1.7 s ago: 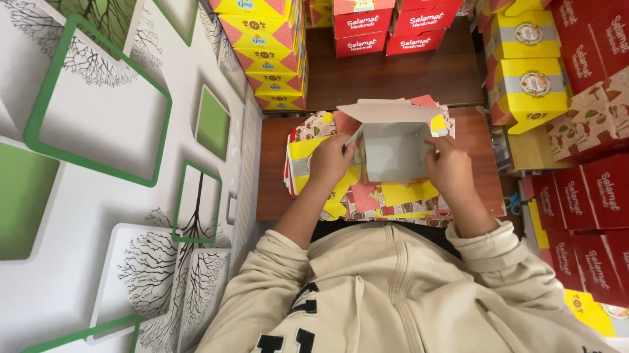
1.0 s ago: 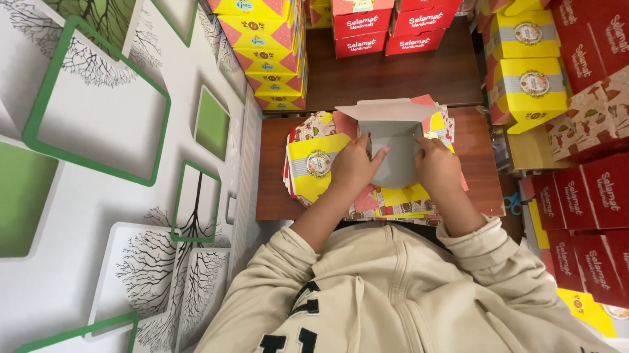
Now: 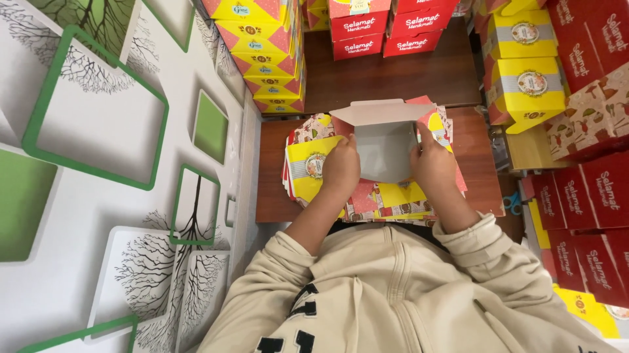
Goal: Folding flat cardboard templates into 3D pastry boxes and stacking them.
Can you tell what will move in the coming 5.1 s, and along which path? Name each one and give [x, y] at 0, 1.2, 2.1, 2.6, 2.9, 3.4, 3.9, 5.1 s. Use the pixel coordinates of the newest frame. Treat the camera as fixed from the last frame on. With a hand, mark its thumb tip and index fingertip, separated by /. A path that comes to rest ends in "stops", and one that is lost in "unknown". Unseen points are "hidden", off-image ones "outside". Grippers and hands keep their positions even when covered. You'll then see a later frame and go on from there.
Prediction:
red pastry box with food-pattern lid: [384, 147] [384, 141] [387, 156] [382, 158] [382, 156] [384, 150] [382, 152] outside
left hand: [356, 153]/[352, 135] [336, 110]/[331, 118] [350, 167]/[355, 141] [358, 176]/[354, 145] [369, 181]/[357, 145] [359, 171]/[361, 164] [353, 178]/[359, 171] [337, 165]/[329, 146]
right hand: [418, 147]/[419, 128] [430, 102]/[438, 95] [420, 163]/[421, 140] [406, 175]/[413, 145] [390, 184]/[409, 142] [407, 172]/[411, 162] [409, 178]/[408, 170] outside

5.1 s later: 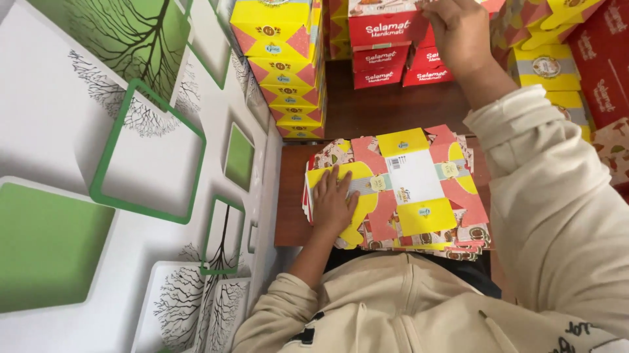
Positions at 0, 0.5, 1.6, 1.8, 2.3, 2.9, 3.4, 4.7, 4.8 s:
yellow and pink cardboard box template: [398, 181] [398, 181] [398, 181] [421, 191] [452, 202] [503, 211] [461, 190] [417, 182] [422, 181]
left hand: [357, 191]/[350, 171] [356, 189]/[349, 169] [353, 189]/[334, 168] [351, 189]/[333, 169] [337, 178]/[289, 162] [311, 180]/[295, 155] [354, 183]/[328, 153] [360, 205]/[372, 193] [371, 209]/[372, 193]
right hand: [431, 10]/[425, 11] [415, 12]/outside [449, 203]/[472, 188] [455, 204]/[481, 185] [488, 189]/[498, 175] [505, 181]/[516, 174] [504, 177]/[483, 159] [445, 199]/[440, 197] [466, 200]/[462, 192]

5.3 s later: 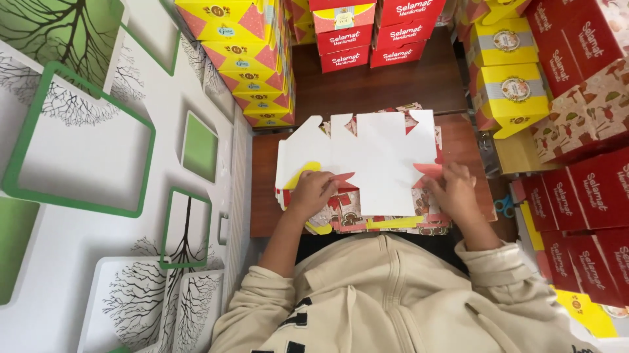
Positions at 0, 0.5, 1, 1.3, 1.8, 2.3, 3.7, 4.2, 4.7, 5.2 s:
left hand: [337, 185]/[337, 182] [354, 206]/[350, 174] [358, 177]/[354, 152] [377, 181]/[371, 157] [378, 181]/[371, 157] [378, 182]/[371, 158] [370, 154]/[370, 153] [352, 146]/[333, 124] [334, 140]/[323, 125] [353, 174]/[344, 154]
right hand: [425, 180]/[434, 173] [417, 205]/[404, 181] [403, 173]/[409, 153] [386, 166]/[394, 147] [402, 145]/[420, 127] [423, 153]/[424, 146] [387, 168]/[405, 142] [385, 176]/[390, 153] stops

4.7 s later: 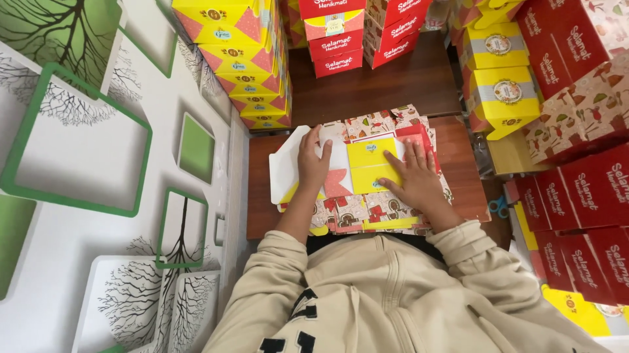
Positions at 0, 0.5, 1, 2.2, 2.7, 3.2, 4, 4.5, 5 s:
left hand: [330, 143]/[319, 128] [349, 177]/[340, 156] [343, 189]/[331, 145] [312, 178]/[306, 163] [314, 179]/[307, 159] [319, 180]/[309, 159] [317, 191]/[316, 194] [326, 163]/[350, 161] [359, 183]/[364, 180]
right hand: [379, 178]/[386, 156] [380, 179]/[386, 155] [379, 179]/[386, 156] [380, 180]/[386, 156] [380, 180]/[387, 156] [379, 180]/[387, 157] [426, 180]/[433, 163] [423, 180]/[424, 177] [421, 184]/[422, 180]

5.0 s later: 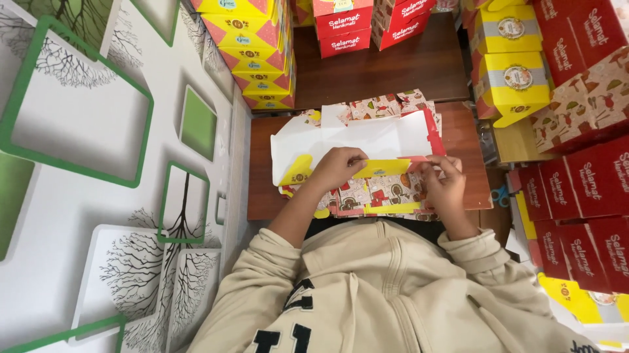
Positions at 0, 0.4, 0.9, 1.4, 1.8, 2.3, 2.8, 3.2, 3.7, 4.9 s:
yellow and pink cardboard box template: [359, 145] [355, 149] [357, 147] [356, 148] [358, 148] [356, 148] [356, 145] [356, 147] [356, 126] [350, 124]
left hand: [363, 164]/[368, 161] [360, 170]/[367, 166] [365, 173]/[371, 165] [362, 174]/[370, 166] [366, 177]/[378, 168] [368, 181]/[373, 174] [369, 176]/[370, 173] [371, 178]/[371, 174] [370, 156]/[375, 150] [329, 172]/[339, 162]
right hand: [425, 166]/[426, 162] [419, 167]/[417, 164] [419, 170]/[413, 169] [419, 167]/[415, 167] [403, 176]/[394, 174] [404, 169]/[399, 168] [418, 163]/[416, 160] [413, 167]/[411, 167] [416, 147]/[418, 145] [390, 145]/[392, 145]

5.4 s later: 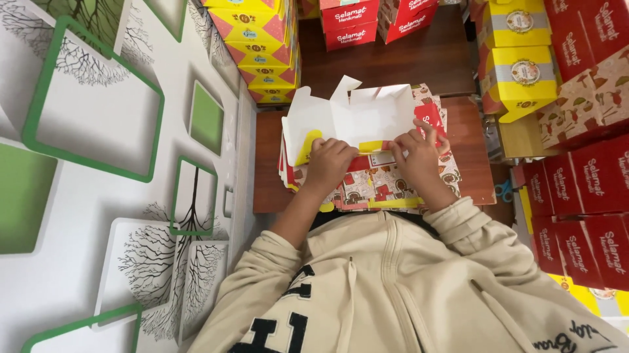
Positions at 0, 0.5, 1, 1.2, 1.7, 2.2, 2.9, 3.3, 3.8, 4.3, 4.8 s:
yellow and pink cardboard box template: [354, 121] [355, 119] [356, 119] [358, 119] [382, 131] [377, 136] [389, 129] [389, 128] [389, 127] [387, 128] [380, 131]
left hand: [355, 153]/[357, 153] [370, 149]/[376, 144] [369, 154]/[384, 141] [372, 155]/[383, 151] [350, 145]/[354, 142] [334, 130]/[349, 115] [365, 165]/[369, 162] [365, 159]/[367, 155] [366, 160]/[368, 160] [364, 163]/[369, 159] [333, 169]/[338, 167]
right hand: [391, 141]/[397, 145] [391, 142]/[396, 148] [390, 147]/[390, 143] [395, 148]/[398, 129] [416, 147]/[419, 149] [410, 155]/[411, 140] [399, 158]/[399, 156] [400, 161]/[397, 160] [386, 162]/[383, 159] [380, 162]/[378, 163] [383, 157]/[379, 153]

